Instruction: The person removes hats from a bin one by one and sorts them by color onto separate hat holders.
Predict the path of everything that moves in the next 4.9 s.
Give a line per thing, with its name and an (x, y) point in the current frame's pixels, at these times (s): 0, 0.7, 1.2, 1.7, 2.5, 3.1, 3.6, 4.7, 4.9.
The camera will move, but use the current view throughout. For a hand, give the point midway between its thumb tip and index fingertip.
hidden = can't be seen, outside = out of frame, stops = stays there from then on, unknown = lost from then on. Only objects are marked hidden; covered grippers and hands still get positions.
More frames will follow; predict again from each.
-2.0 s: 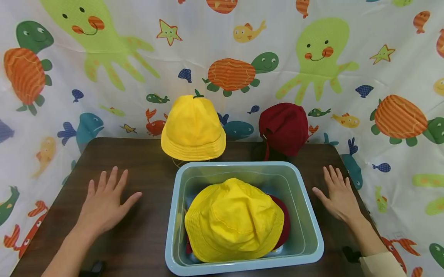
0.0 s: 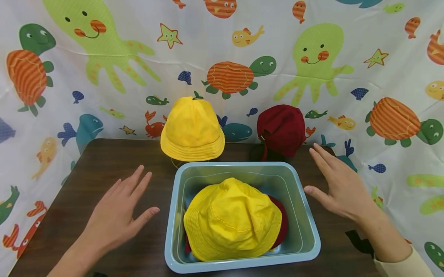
yellow bucket hat: (232, 219) (232, 219) (232, 219) (232, 219) (232, 219) (232, 219) (232, 219) (237, 211) (239, 208)
left hand: (145, 189) (154, 198) (160, 203) (164, 205) stops
right hand: (290, 167) (272, 174) (261, 178) (248, 188) (228, 198) (226, 197) (229, 196) (240, 184) (243, 179)

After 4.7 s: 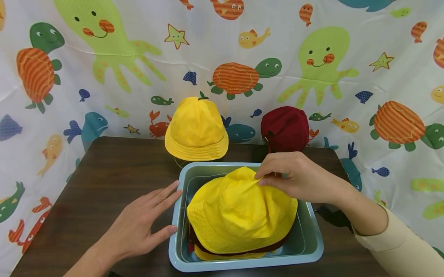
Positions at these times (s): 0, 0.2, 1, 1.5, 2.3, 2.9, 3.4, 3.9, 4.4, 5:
yellow bucket hat: (241, 211) (244, 208) (245, 180) (239, 156) (225, 116) (210, 102) (203, 103) (200, 110) (199, 118) (196, 126)
right hand: (246, 184) (249, 180) (253, 148) (248, 114) (232, 69) (209, 58) (200, 63) (195, 73) (193, 83) (188, 92)

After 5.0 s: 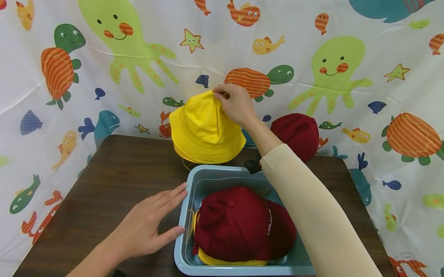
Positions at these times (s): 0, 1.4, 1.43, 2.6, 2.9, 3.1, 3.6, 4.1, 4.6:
right hand: (201, 95) (215, 99) (216, 100) (230, 144) (232, 159) (233, 166) (231, 182) (226, 194) (224, 204)

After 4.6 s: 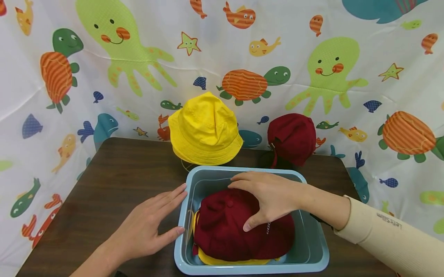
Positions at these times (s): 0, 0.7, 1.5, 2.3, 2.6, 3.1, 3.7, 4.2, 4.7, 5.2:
maroon baseball cap: (242, 225) (242, 225) (243, 225) (242, 225) (243, 223) (245, 219) (248, 214) (252, 207) (259, 198) (268, 188)
right hand: (223, 205) (223, 213) (225, 210) (228, 210) (232, 207) (239, 202) (249, 196) (258, 189) (269, 178) (282, 165)

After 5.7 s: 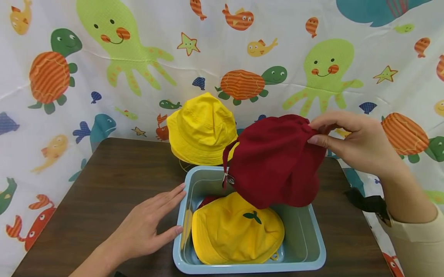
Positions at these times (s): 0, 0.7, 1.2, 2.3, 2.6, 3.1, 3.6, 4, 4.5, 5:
maroon baseball cap: (275, 161) (299, 127) (306, 117) (302, 112) (299, 114) (296, 121) (293, 129) (291, 130) (290, 133) (288, 135)
left hand: (172, 207) (176, 203) (176, 204) (178, 200) (177, 197) (176, 199) stops
right hand: (296, 138) (315, 103) (321, 87) (310, 89) (305, 92) (302, 100) (297, 108) (294, 110) (292, 112) (290, 115)

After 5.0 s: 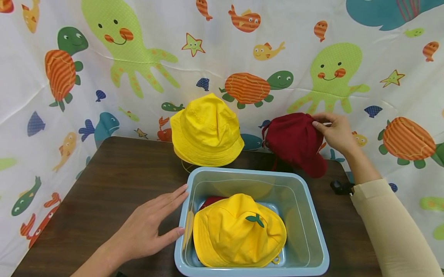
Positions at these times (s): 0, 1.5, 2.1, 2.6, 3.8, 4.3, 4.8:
right hand: (296, 120) (298, 121) (296, 129) (289, 140) (261, 181) (251, 196) (245, 207)

